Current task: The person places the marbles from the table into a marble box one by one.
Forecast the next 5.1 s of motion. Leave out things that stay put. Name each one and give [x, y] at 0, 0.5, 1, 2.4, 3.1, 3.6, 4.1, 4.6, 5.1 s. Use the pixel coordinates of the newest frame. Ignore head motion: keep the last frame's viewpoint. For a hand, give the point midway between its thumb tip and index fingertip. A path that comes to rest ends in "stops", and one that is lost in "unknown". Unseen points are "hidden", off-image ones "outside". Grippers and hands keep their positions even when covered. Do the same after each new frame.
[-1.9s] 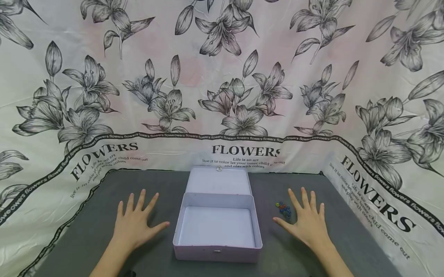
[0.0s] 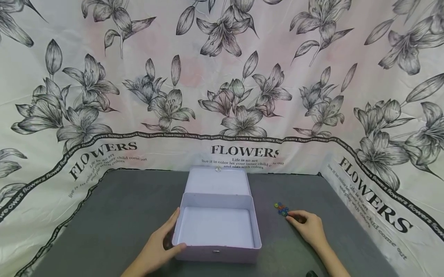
blue glass marble: [287, 217] [287, 209] [272, 195] [234, 181] [210, 197] [207, 215] [209, 221] [205, 245] [205, 245]
right hand: [289, 214] [289, 208] [275, 194] [237, 179] [214, 195] [211, 212] [215, 217] [224, 193] [260, 185]

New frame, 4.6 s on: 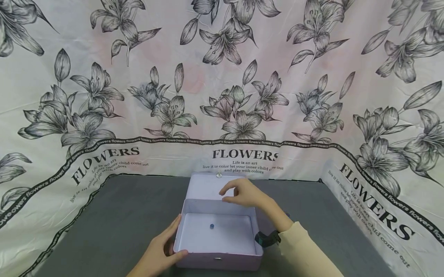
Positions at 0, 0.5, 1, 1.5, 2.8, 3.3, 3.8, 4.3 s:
blue glass marble: hidden hidden hidden [289, 218] [288, 214] [287, 205] [274, 191] [258, 181]
right hand: [225, 198] [261, 191] [287, 206] [292, 215] [291, 212] [289, 205] [276, 190] [259, 181]

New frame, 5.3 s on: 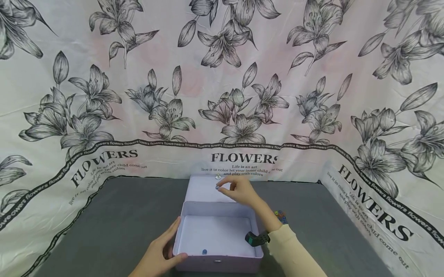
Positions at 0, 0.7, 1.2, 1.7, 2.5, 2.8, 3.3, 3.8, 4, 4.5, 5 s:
blue glass marble: [217, 188] [208, 208] [211, 222] [209, 254] stops
right hand: [222, 188] [212, 208] [215, 221] [215, 219] [254, 192] [272, 198] [288, 208] [289, 214] [289, 215] [286, 217] [285, 217]

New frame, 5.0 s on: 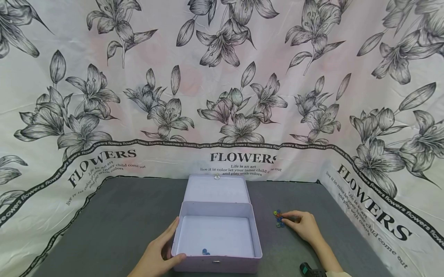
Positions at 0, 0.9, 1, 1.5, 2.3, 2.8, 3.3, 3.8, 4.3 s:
blue glass marble: [280, 218] [278, 207] [277, 206] [264, 193] [235, 185] [218, 187] [207, 200] [206, 218] [208, 226]
right hand: [284, 217] [281, 208] [280, 205] [268, 193] [239, 184] [224, 186] [213, 200] [210, 216] [211, 220]

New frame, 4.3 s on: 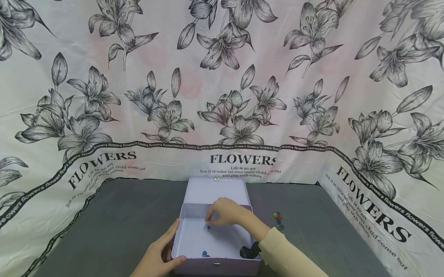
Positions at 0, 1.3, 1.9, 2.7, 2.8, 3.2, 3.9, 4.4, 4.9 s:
blue glass marble: [209, 227] [210, 251] stops
blue glass marble: hidden hidden hidden [283, 226] [283, 226] [281, 222] [273, 197] [250, 188] [232, 182]
right hand: [211, 222] [276, 202] [284, 216] [285, 226] [285, 226] [284, 221] [276, 197] [254, 188] [237, 182]

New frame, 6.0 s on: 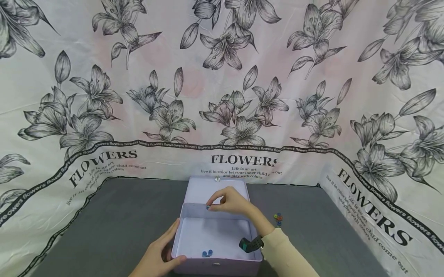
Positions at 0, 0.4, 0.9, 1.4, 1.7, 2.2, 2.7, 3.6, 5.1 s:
blue glass marble: [207, 208] [206, 218] [208, 226] [209, 247] stops
blue glass marble: [279, 223] [279, 223] [279, 223] [279, 223] [279, 223] [279, 223] [279, 223] [279, 224] [262, 200]
right hand: [211, 207] [210, 217] [212, 222] [220, 203] [241, 194] [273, 199] [283, 213] [282, 223] [265, 199]

